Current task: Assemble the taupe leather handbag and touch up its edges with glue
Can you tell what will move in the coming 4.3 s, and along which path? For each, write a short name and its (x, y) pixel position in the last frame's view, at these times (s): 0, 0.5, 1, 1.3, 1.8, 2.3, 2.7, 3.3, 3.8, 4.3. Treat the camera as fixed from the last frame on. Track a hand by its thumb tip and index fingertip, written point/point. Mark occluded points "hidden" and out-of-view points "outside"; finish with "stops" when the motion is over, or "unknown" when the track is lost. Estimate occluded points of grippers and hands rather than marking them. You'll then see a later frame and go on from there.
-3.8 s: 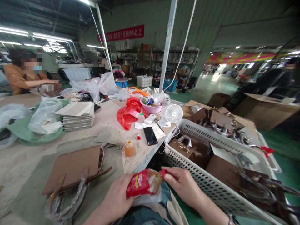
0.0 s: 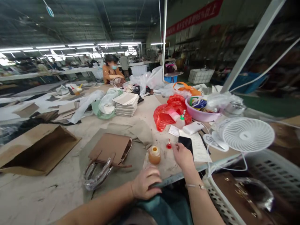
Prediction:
amber glue squeeze bottle: (154, 155) (155, 155) (156, 154) (157, 154) (157, 154) (157, 155) (157, 154) (157, 154) (158, 161) (150, 172)
red glue nozzle cap: (169, 144) (169, 145) (160, 145) (160, 146) (160, 149) (158, 148) (164, 150) (157, 148) (158, 158) (155, 156)
left hand: (159, 193)/(160, 182) (159, 165)/(149, 143) (158, 165)/(153, 148) (157, 163)/(154, 148) (155, 162)/(154, 149) (155, 160)/(154, 151) (156, 161)/(154, 150) (156, 160)/(154, 152) (156, 166)/(156, 156) (146, 181)/(157, 169)
right hand: (173, 145)/(175, 147) (166, 141)/(167, 145) (154, 149)/(155, 144) (155, 150)/(154, 145) (155, 152)/(153, 146) (152, 153)/(152, 149) (153, 156)/(161, 140) (150, 151)/(151, 148) (146, 160)/(156, 141) (146, 160)/(147, 155)

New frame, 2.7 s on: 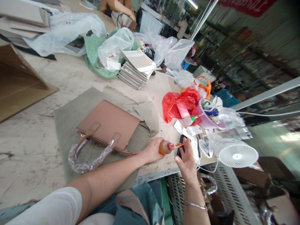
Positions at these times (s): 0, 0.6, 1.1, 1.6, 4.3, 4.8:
amber glue squeeze bottle: (164, 148) (163, 147) (166, 156) (163, 169) hidden hidden
red glue nozzle cap: (173, 146) (173, 146) (176, 159) (178, 158) hidden hidden
left hand: (164, 156)/(165, 144) (164, 154)/(165, 146) (166, 163)/(169, 153) (168, 186)/(175, 172) unknown
right hand: (176, 157)/(184, 140) (170, 149)/(170, 145) (171, 162)/(180, 140) (177, 165)/(171, 155) unknown

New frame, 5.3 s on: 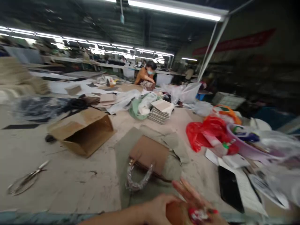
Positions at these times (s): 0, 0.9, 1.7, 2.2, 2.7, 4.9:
amber glue squeeze bottle: (178, 214) (170, 197) (194, 203) (188, 196) (188, 193) hidden
red glue nozzle cap: (201, 214) (171, 175) (200, 178) (194, 177) (194, 172) hidden
grey-beige cloth scrap: (177, 146) (206, 151) (213, 195) (206, 179) (201, 166) (201, 166)
left hand: outside/(189, 213) (169, 209)/(176, 191) (200, 214)/(202, 198) (191, 203)/(196, 182) (193, 201)/(195, 188) unknown
right hand: (203, 224)/(182, 183) (225, 159)/(223, 156) (237, 205)/(233, 203) unknown

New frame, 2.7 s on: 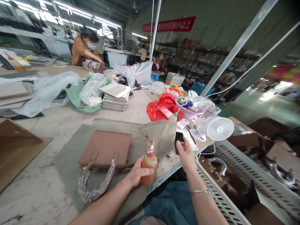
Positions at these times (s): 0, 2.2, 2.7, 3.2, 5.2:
amber glue squeeze bottle: (149, 169) hidden (162, 168) (161, 167) (152, 165)
red glue nozzle cap: (151, 149) hidden (163, 152) (161, 150) (159, 155)

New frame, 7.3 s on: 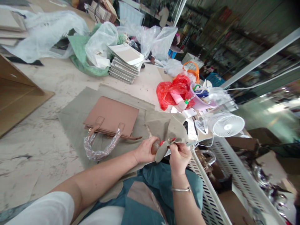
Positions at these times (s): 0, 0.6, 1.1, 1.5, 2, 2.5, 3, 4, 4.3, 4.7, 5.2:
amber glue squeeze bottle: (155, 148) (156, 147) (157, 148) (158, 147) (158, 146) (158, 146) (159, 150) (160, 149) (160, 155) (153, 158) (156, 155)
red glue nozzle cap: (166, 142) (167, 142) (168, 147) (169, 145) (168, 143) (168, 144) (167, 148) (169, 145) (171, 151) stops
grey-beige cloth scrap: (166, 129) (169, 129) (168, 131) (174, 132) (173, 130) (170, 131) (171, 131) (173, 130) (173, 130) (173, 138) (168, 147)
left hand: (161, 154)/(161, 143) (162, 155)/(162, 142) (163, 158)/(162, 145) (164, 159)/(164, 145) (163, 155)/(164, 143) (164, 156)/(163, 143) (162, 161)/(165, 149) (164, 160)/(165, 145) (162, 167)/(167, 154) (154, 164)/(166, 163) (159, 166)/(169, 159)
right hand: (172, 144)/(171, 143) (174, 143)/(174, 144) (172, 146)/(173, 149) (182, 151)/(180, 148) (176, 144)/(176, 149) (170, 149)/(168, 149) (179, 147)/(174, 146) unknown

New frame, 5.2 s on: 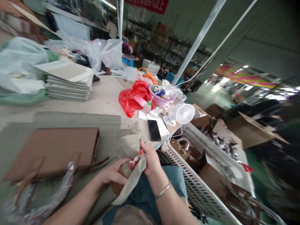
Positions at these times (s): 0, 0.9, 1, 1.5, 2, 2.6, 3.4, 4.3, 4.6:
amber glue squeeze bottle: (123, 174) (120, 163) (123, 162) (126, 154) (125, 155) (127, 156) (120, 166) hidden hidden
red glue nozzle cap: (135, 160) (133, 147) (136, 145) (133, 143) (132, 147) (135, 147) (135, 151) (134, 149) (141, 147)
grey-beige cloth scrap: (131, 159) (124, 161) (126, 162) (126, 155) (124, 149) (128, 148) (125, 167) (125, 172) (132, 161)
left hand: (127, 185)/(138, 170) (122, 176)/(133, 164) (128, 169)/(134, 159) (132, 157)/(133, 151) (128, 158)/(127, 151) (131, 159)/(128, 150) (124, 178)/(133, 167) (132, 150)/(132, 147) (132, 159)/(133, 157)
right hand: (143, 140)/(139, 145) (135, 144)/(134, 144) (136, 142)/(136, 146) (135, 144)/(134, 139) (134, 145)/(133, 152) (139, 147)/(132, 140) (136, 157)/(132, 148) (133, 151)/(133, 157) (139, 146)/(140, 155)

